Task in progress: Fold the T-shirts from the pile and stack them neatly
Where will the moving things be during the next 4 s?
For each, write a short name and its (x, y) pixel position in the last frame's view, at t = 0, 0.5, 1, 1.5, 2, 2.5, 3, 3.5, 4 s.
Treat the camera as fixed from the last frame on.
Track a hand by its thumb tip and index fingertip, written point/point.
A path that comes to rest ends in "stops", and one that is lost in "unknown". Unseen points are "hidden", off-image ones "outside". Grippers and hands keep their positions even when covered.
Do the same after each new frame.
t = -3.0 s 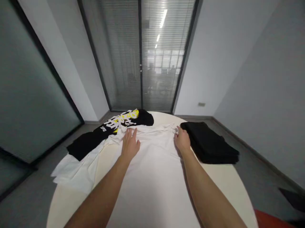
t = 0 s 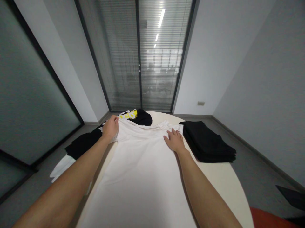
left hand: (117, 120)/(118, 119) (121, 124)/(120, 119) (113, 120)/(112, 119) (113, 120)/(113, 116) (124, 127)/(123, 126) (135, 139)/(133, 135) (136, 140)/(136, 136) stops
right hand: (165, 136)/(168, 132) (165, 137)/(168, 131) (165, 137)/(168, 132) (165, 137)/(168, 132) (165, 137)/(169, 131) (165, 137)/(168, 131) (165, 137)/(163, 131) (165, 137)/(161, 132) (159, 139)/(161, 131)

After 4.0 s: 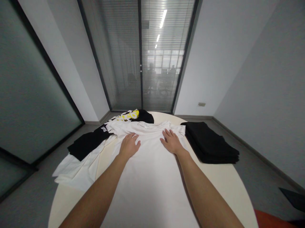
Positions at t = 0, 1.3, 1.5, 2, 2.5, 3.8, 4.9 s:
plain white T-shirt: (148, 172) (148, 179) (149, 180) (149, 181) (150, 178) (150, 178) (147, 170)
left hand: (139, 141)/(138, 136) (140, 146)/(139, 138) (139, 148)/(141, 139) (140, 150)/(141, 141) (144, 145)/(141, 139) stops
right hand: (162, 139)/(163, 132) (162, 144)/(162, 136) (162, 145)/(163, 138) (162, 147)/(162, 140) (162, 147)/(162, 139) (162, 147)/(162, 138) (159, 129)/(158, 129)

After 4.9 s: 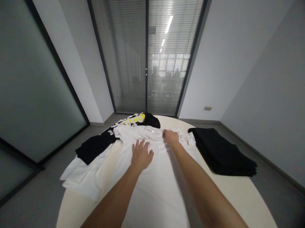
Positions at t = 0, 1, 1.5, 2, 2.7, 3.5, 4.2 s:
left hand: (150, 151)/(149, 144) (148, 149)/(147, 143) (141, 147)/(141, 140) (140, 147)/(141, 140) (149, 149)/(147, 142) stops
right hand: (166, 134)/(165, 134) (149, 132)/(145, 130) (148, 137)/(143, 134) (151, 134)/(146, 129) (175, 131)/(175, 128) (191, 128)/(190, 126) (196, 132)/(199, 132)

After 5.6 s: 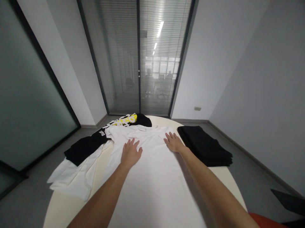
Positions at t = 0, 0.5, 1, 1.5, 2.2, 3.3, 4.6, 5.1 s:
plain white T-shirt: (149, 177) (149, 177) (148, 176) (144, 172) (143, 172) (143, 171) (148, 171) (149, 174)
left hand: (140, 148)/(139, 141) (140, 148)/(139, 141) (140, 148)/(138, 141) (131, 128)/(133, 124) (134, 128)/(134, 130) (137, 129)/(138, 124) (147, 141)/(147, 137) (151, 143)/(152, 141)
right hand: (165, 139)/(167, 133) (165, 137)/(167, 133) (157, 133)/(157, 132) (156, 135)/(156, 132) (157, 135)/(156, 132) (154, 137)/(155, 132) (155, 131)/(156, 126) (173, 135)/(177, 134)

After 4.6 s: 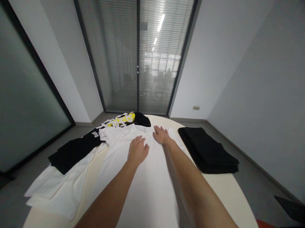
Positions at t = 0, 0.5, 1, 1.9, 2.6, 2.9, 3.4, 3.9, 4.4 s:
plain white T-shirt: (145, 176) (146, 180) (145, 182) (145, 186) (145, 189) (145, 190) (142, 192) (141, 195) (141, 195)
left hand: (145, 144)/(145, 139) (149, 147)/(151, 143) (149, 150)/(150, 146) (145, 149)/(147, 142) (148, 150)/(151, 144) stops
right hand: (154, 132)/(155, 127) (174, 137)/(177, 135) (176, 139)/(178, 135) (152, 149)/(151, 139) (164, 176)/(170, 176) (173, 195)/(180, 193) (172, 205)/(172, 190) outside outside

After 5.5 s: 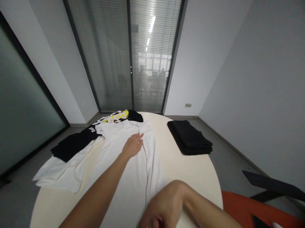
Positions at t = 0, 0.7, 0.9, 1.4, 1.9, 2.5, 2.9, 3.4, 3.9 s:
left hand: (142, 140)/(142, 134) (141, 139)/(141, 134) (142, 139)/(141, 134) (141, 139)/(141, 132) (142, 144)/(143, 145) (140, 141)/(141, 142) (141, 144)/(142, 139) (141, 145)/(142, 138) (141, 145)/(143, 136)

